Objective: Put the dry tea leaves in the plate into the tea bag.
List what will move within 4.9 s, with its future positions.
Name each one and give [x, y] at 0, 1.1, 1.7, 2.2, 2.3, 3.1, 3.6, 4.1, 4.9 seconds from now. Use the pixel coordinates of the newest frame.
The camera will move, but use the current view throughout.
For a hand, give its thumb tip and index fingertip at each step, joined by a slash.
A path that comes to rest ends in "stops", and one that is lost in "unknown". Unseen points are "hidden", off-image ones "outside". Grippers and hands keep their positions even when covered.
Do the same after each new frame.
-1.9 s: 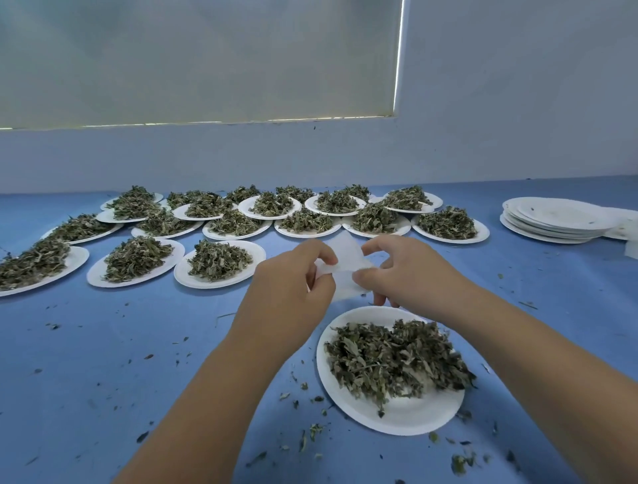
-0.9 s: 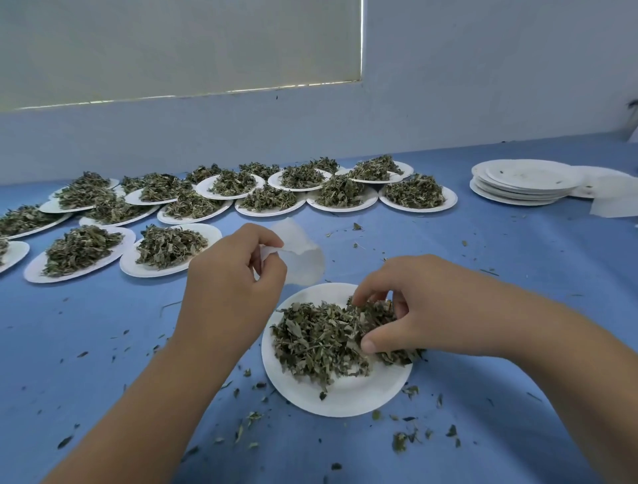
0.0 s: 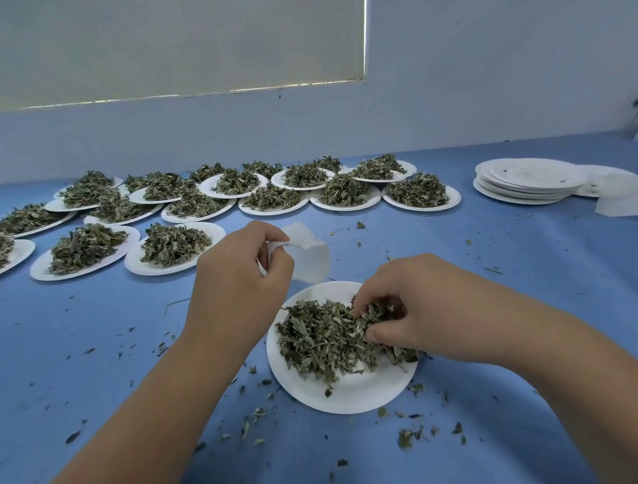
white translucent tea bag: [303, 254] [319, 258] [319, 265] [317, 265] [317, 264] [317, 266] [311, 260] [307, 256] [276, 249]
pinch of dry tea leaves: [382, 315] [347, 276] [329, 269] [325, 278] [321, 276] [316, 270] [308, 265] [298, 269] hidden
left hand: [276, 246]/[289, 246] [308, 250]/[315, 259] [309, 247]/[317, 267] [307, 251]/[319, 267] [302, 251]/[312, 269] [286, 248]/[290, 266] [286, 242]/[299, 257] [275, 239]/[285, 256] [243, 232]/[247, 248]
right hand: [356, 332]/[343, 316] [324, 279]/[317, 250] [318, 287]/[321, 267] [322, 272]/[306, 267] [330, 268]/[311, 258] [324, 279]/[328, 263] [324, 272]/[311, 263] [321, 278]/[308, 267] [274, 326]/[270, 291]

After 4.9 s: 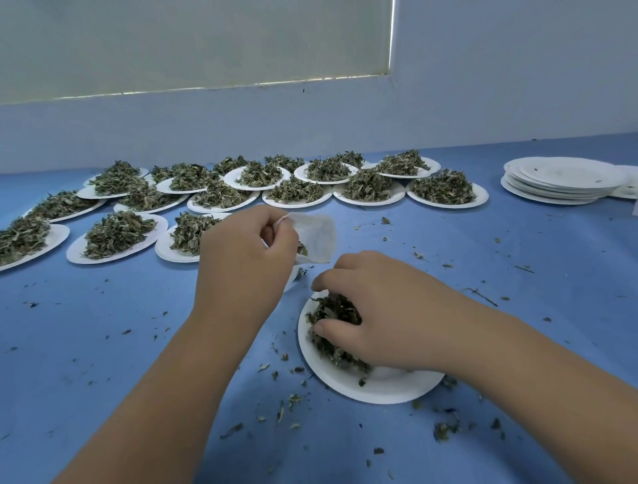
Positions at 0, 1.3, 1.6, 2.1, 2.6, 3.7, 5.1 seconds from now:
white translucent tea bag: [311, 239] [317, 247] [333, 258] [345, 260] [348, 270] [328, 251] [319, 244]
pinch of dry tea leaves: [337, 309] [360, 290] [365, 262] [357, 262] [352, 270] [324, 259] hidden
left hand: [280, 221]/[282, 237] [289, 227]/[291, 253] [310, 234]/[311, 258] [334, 241]/[343, 256] [332, 242]/[347, 254] [301, 227]/[301, 247] [290, 221]/[299, 237]
right hand: [309, 315]/[303, 281] [337, 296]/[333, 295] [349, 266]/[347, 260] [339, 275]/[344, 250] [352, 263]/[338, 262] [368, 286]/[358, 291] [346, 321]/[344, 323]

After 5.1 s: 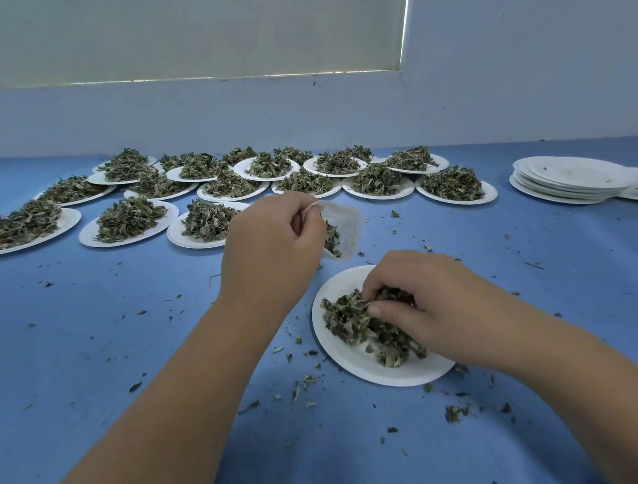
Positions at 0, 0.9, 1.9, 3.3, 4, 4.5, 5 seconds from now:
white translucent tea bag: [337, 231] [363, 249] [372, 256] [372, 257] [359, 239] [366, 243] [327, 235]
pinch of dry tea leaves: [391, 298] [390, 257] [379, 266] [378, 259] [358, 240] hidden hidden
left hand: [309, 207]/[317, 223] [355, 224]/[362, 222] [361, 236]/[378, 245] [358, 230]/[380, 243] [330, 215]/[356, 221] [348, 219]/[369, 218] [304, 198]/[326, 204]
right hand: [362, 306]/[360, 307] [369, 254]/[370, 251] [374, 260]/[369, 258] [371, 262]/[357, 239] [384, 250]/[368, 233] [354, 275]/[340, 266] [338, 292]/[332, 249]

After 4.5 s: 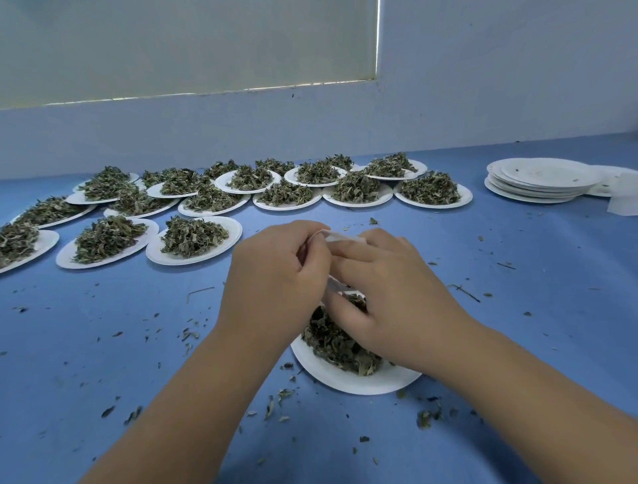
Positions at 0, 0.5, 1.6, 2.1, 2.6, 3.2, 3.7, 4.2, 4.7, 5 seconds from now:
white translucent tea bag: [334, 254] [296, 248] [295, 246] [294, 245] [298, 247] [343, 267] [349, 273] [339, 267] [338, 271] [311, 261]
pinch of dry tea leaves: hidden hidden [317, 340] [324, 334] [337, 289] [354, 263] [352, 264] [339, 267] hidden hidden
left hand: [314, 232]/[336, 230] [271, 213]/[294, 218] [259, 215]/[274, 228] [257, 216]/[275, 228] [264, 215]/[286, 214] [330, 243]/[343, 245] [338, 251]/[361, 255] [313, 238]/[336, 239] [315, 238]/[336, 238] [283, 225]/[310, 231]
right hand: [323, 286]/[311, 277] [307, 304]/[303, 261] [330, 343]/[302, 344] [325, 330]/[300, 332] [335, 301]/[314, 282] [343, 272]/[343, 254] [346, 274]/[344, 261] [368, 260]/[337, 260] [363, 280]/[326, 288] [358, 315]/[360, 303]

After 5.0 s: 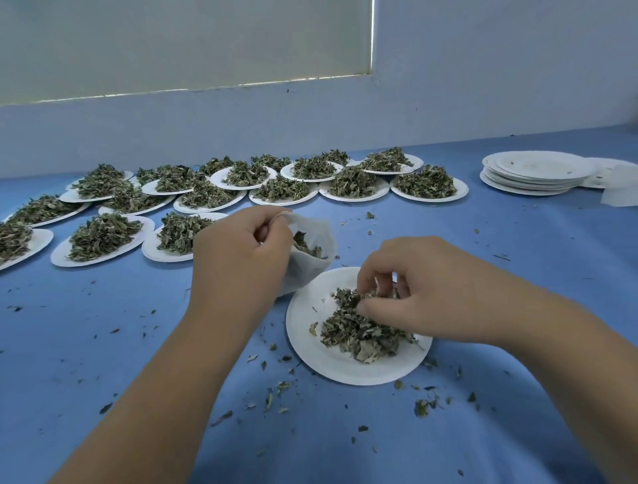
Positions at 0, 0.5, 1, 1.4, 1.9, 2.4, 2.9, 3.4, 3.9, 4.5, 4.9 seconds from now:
white translucent tea bag: [307, 253] [311, 256] [308, 254] [316, 257] [341, 273] [342, 273] [341, 276] [333, 265] [332, 264] [347, 279] [337, 271]
pinch of dry tea leaves: hidden [372, 328] [378, 312] [390, 272] [364, 261] [350, 264] [343, 263] [336, 263] hidden hidden hidden
left hand: [278, 219]/[306, 224] [282, 222]/[305, 220] [277, 220]/[304, 216] [288, 224]/[311, 225] [320, 239]/[338, 233] [324, 241]/[344, 238] [328, 244]/[348, 241] [308, 232]/[329, 232] [305, 229]/[326, 229] [329, 244]/[347, 240] [315, 235]/[333, 232]
right hand: [355, 306]/[357, 295] [350, 345]/[350, 317] [362, 320]/[353, 321] [373, 276]/[371, 270] [349, 264]/[353, 258] [341, 271]/[345, 259] [343, 275]/[341, 274] [372, 235]/[361, 223] [359, 280]/[346, 250] [337, 267]/[328, 265] [348, 262]/[323, 245]

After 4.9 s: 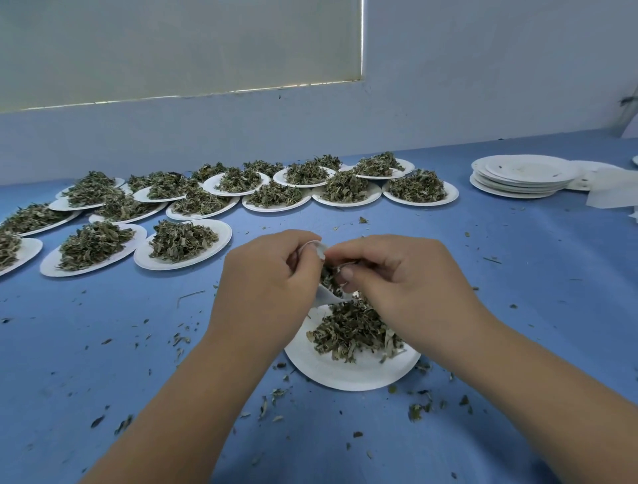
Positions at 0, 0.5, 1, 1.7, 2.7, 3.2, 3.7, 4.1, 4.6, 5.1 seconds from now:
white translucent tea bag: [330, 277] [329, 278] [325, 274] [324, 259] [285, 249] [292, 255] [303, 259] [308, 264] [312, 269] [326, 273]
pinch of dry tea leaves: hidden hidden hidden hidden [326, 347] [328, 348] [331, 350] [335, 349] [335, 336] [362, 259]
left hand: [308, 242]/[326, 239] [311, 244]/[329, 241] [308, 244]/[328, 241] [309, 234]/[332, 233] [254, 218]/[265, 206] [266, 224]/[278, 215] [276, 229]/[287, 220] [283, 232]/[295, 224] [288, 236]/[302, 230] [301, 240]/[313, 233]
right hand: [341, 268]/[316, 251] [334, 275]/[316, 265] [327, 269]/[310, 272] [279, 310]/[306, 311] [316, 343]/[304, 342] [341, 348]/[316, 343] [349, 344]/[338, 353] [338, 339]/[349, 352] [336, 334]/[328, 334] [354, 251]/[344, 257]

